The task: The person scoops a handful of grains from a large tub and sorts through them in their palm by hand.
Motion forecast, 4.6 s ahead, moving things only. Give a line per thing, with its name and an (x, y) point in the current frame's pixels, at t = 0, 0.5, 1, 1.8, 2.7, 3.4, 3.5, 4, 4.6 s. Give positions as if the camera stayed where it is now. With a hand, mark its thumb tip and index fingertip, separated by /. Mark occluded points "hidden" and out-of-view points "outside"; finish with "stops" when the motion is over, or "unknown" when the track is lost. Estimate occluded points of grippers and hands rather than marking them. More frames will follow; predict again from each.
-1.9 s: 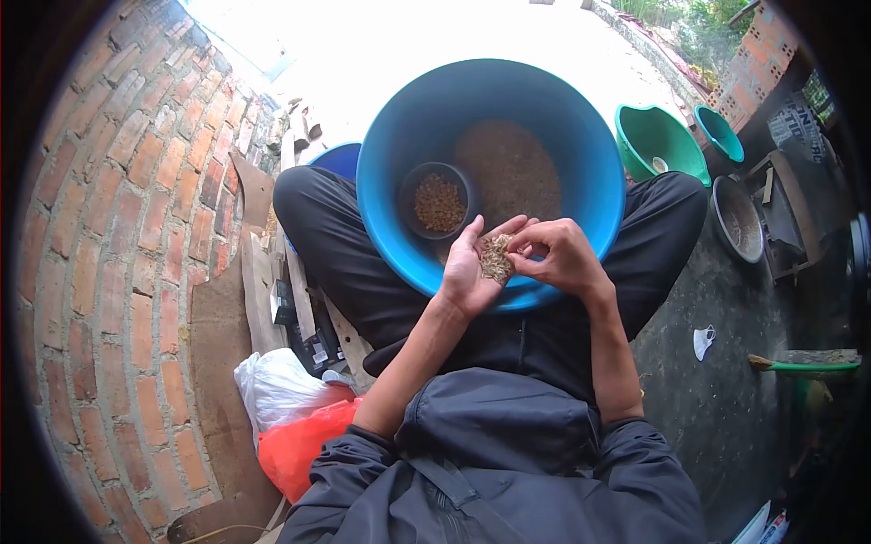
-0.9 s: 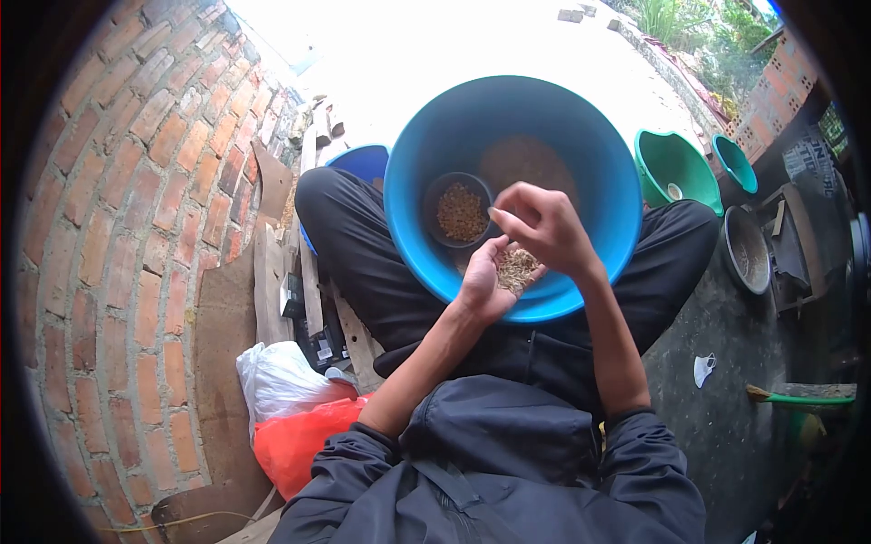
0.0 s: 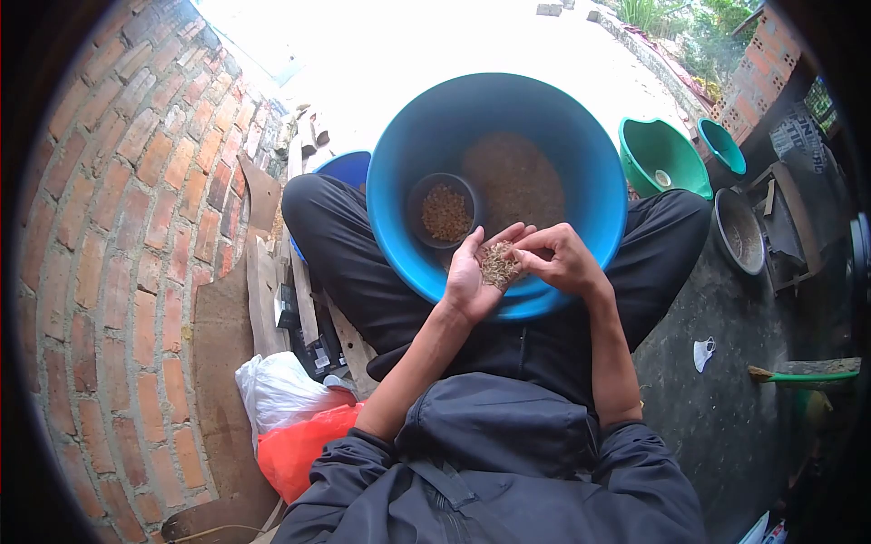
right hand: (518, 256)/(508, 247) (524, 244)/(519, 239) (528, 233)/(529, 238) (513, 258)/(512, 257) (519, 262)/(508, 252) (514, 281)/(499, 274) (514, 274)/(499, 268) (501, 267)/(497, 255) (510, 249)/(506, 238)

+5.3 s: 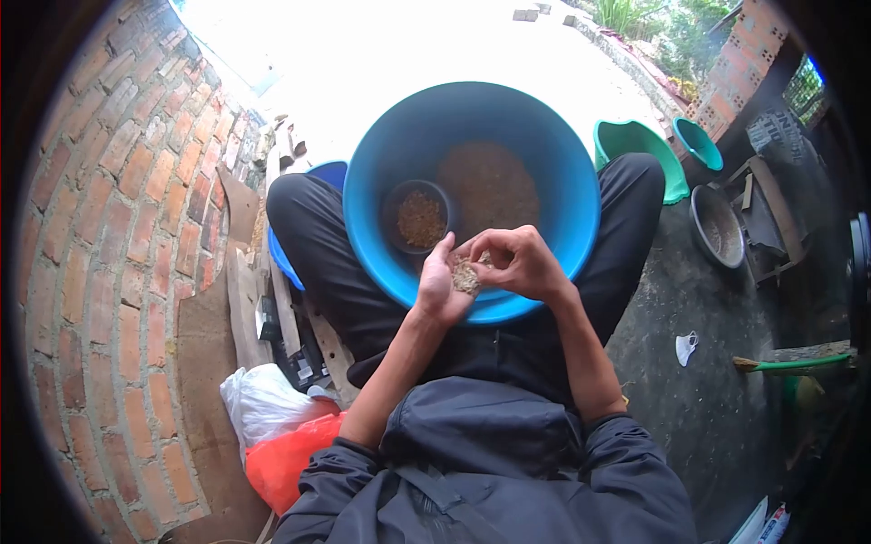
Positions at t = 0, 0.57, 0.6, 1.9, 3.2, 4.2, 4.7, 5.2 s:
left hand: (452, 233)/(492, 232) (445, 232)/(488, 230) (445, 230)/(488, 229) (444, 225)/(495, 225) (428, 228)/(485, 225) stops
right hand: (480, 264)/(481, 256) (490, 218)/(489, 206) (496, 221)/(496, 210) (493, 238)/(499, 225) (512, 268)/(496, 239) (501, 281)/(489, 245) (502, 285)/(484, 256) (503, 279)/(488, 252)

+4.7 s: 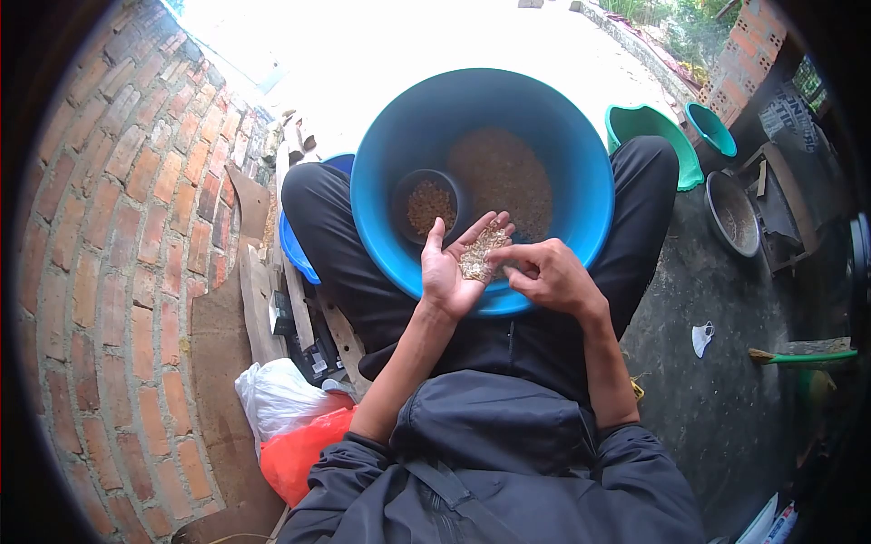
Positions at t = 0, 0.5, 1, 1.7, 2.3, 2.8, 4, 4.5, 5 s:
left hand: (438, 218)/(495, 214) (438, 218)/(495, 214) (413, 217)/(489, 215) (411, 220)/(488, 217) (408, 220)/(487, 219) (411, 218)/(488, 217) (530, 159)/(524, 146) (504, 242)/(511, 236) (501, 249)/(507, 259)
right hand: (513, 276)/(494, 247) (514, 270)/(499, 242) (517, 264)/(499, 234) (513, 285)/(487, 257) (505, 289)/(477, 245) (508, 277)/(491, 230) (571, 233)/(565, 189) (560, 234)/(550, 199) (554, 235)/(543, 203)

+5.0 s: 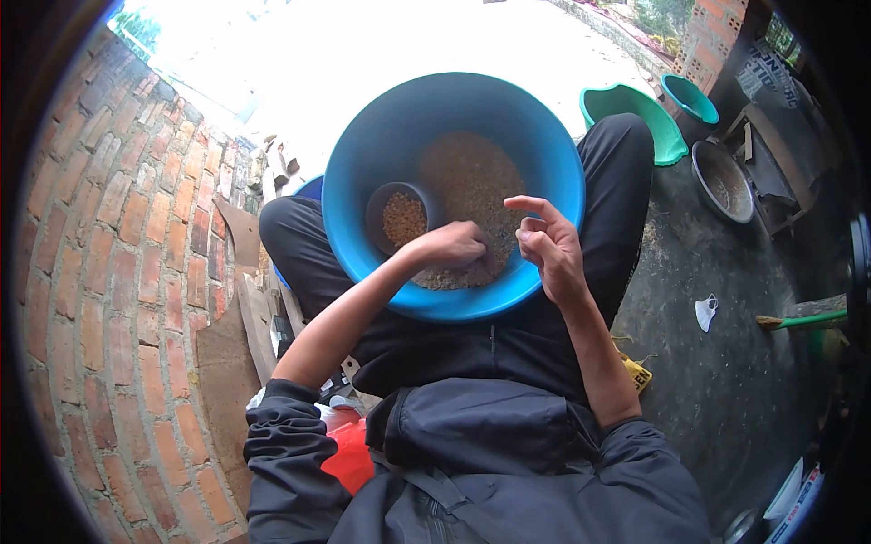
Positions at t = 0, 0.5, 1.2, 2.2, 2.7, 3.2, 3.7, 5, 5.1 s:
left hand: (477, 252)/(485, 261) (504, 262)/(503, 259) (497, 230)/(494, 254) (469, 237)/(477, 229) (430, 232)/(475, 224) (440, 229)/(488, 227) (442, 230)/(488, 225) (441, 230)/(480, 226) (440, 229)/(481, 224)
right hand: (522, 232)/(507, 201) (521, 233)/(505, 204) (521, 233)/(505, 206) (507, 234)/(494, 214) (491, 239)/(483, 229) (483, 248)/(488, 243) (485, 257)/(490, 248) (534, 270)/(451, 302) (638, 384)/(520, 482)

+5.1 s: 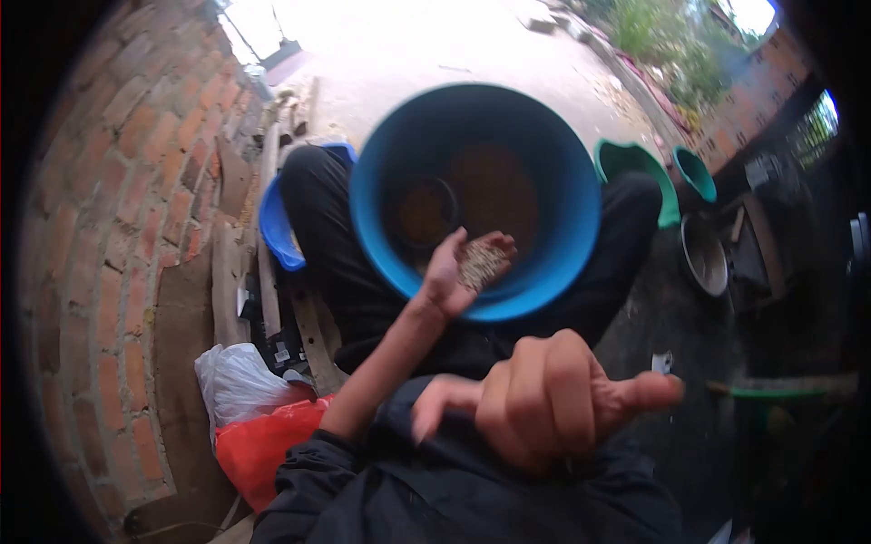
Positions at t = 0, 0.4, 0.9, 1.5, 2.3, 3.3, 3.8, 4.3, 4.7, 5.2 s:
right hand: (697, 357)/(589, 448) (787, 414)/(666, 509) (777, 397)/(664, 495) (528, 229)/(526, 236) (490, 240)/(494, 242) (514, 233)/(509, 227) (507, 262)/(510, 255) (503, 263)/(506, 257) (506, 263)/(509, 255) (514, 257)/(510, 249)

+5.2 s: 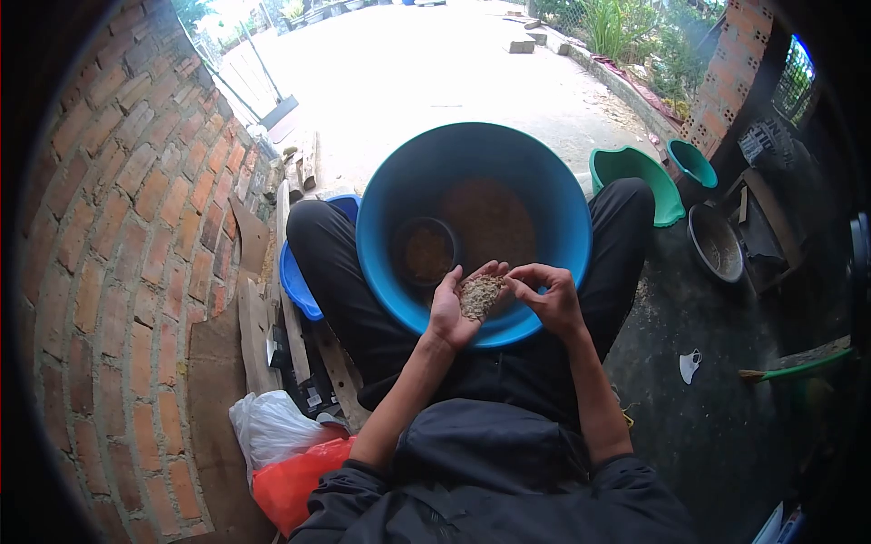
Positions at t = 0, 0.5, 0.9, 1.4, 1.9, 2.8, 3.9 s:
right hand: (510, 284)/(507, 276) (477, 249)/(481, 247) (488, 283)/(509, 288) (477, 315)/(498, 301) (485, 287)/(503, 286) (502, 271)/(504, 269) (500, 272)/(503, 272)

